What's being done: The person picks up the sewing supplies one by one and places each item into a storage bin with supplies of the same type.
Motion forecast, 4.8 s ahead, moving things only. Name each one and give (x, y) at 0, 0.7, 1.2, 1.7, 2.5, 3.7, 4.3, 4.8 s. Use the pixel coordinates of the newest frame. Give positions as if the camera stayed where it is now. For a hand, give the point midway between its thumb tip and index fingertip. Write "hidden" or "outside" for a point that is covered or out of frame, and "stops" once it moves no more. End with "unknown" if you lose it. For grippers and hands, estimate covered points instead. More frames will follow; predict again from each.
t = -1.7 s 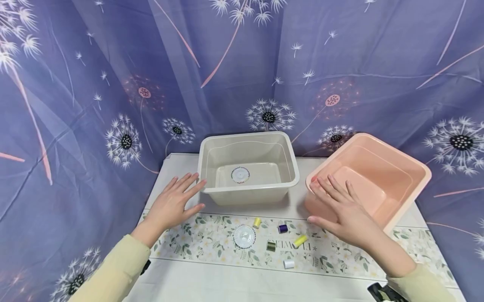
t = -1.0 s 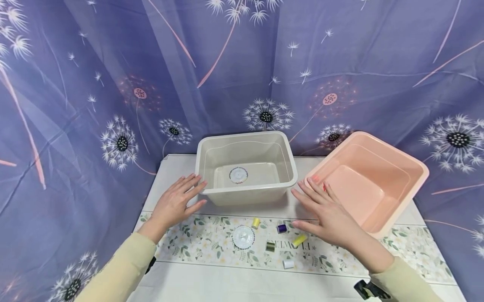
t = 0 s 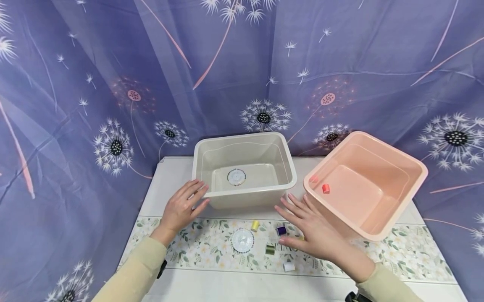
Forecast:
right hand: (279, 223) (267, 233) (260, 236) (260, 236) (257, 238) (241, 241) (245, 238) (245, 239)

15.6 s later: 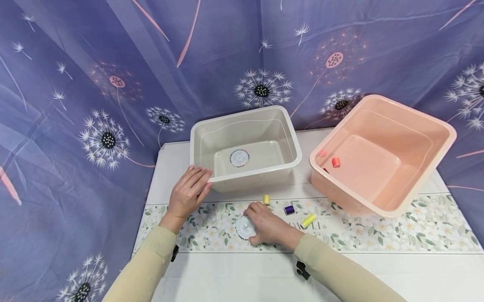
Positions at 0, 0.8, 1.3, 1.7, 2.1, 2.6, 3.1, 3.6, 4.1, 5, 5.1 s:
white round wheel of sewing pins: (247, 227) (247, 225) (248, 222) (247, 218) (248, 214) (247, 209) (247, 196) (247, 174) (246, 156) (247, 140) (248, 140)
right hand: (249, 227) (249, 225) (250, 221) (250, 219) (251, 214) (250, 209) (251, 195) (250, 174) (249, 155) (250, 140) (250, 139)

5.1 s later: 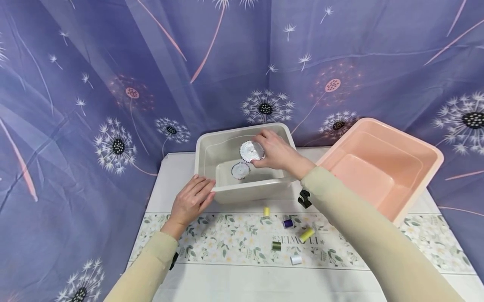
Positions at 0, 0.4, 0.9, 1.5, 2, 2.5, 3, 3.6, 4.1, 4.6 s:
white round wheel of sewing pins: (252, 152) (253, 152) (253, 152) (252, 153) (250, 154) (249, 156) (259, 171) stops
right hand: (254, 151) (256, 150) (255, 151) (256, 153) (256, 154) (255, 156) (251, 157) (253, 154) (258, 153) (270, 155)

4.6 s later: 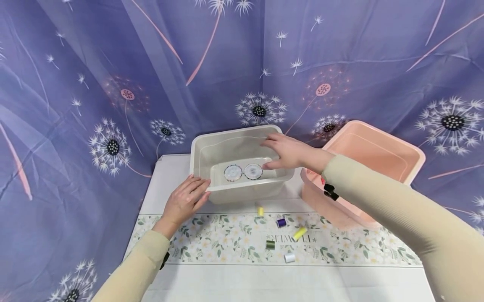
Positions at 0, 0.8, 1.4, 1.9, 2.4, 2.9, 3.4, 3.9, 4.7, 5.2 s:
left hand: (212, 188) (215, 186) (225, 190) (235, 199) (246, 208) (254, 217) (255, 223) (255, 226) (257, 227) (258, 228)
right hand: (264, 155) (294, 157) (322, 160) (341, 164) (365, 158) (385, 160) (392, 167) (396, 174) (397, 180) (396, 182)

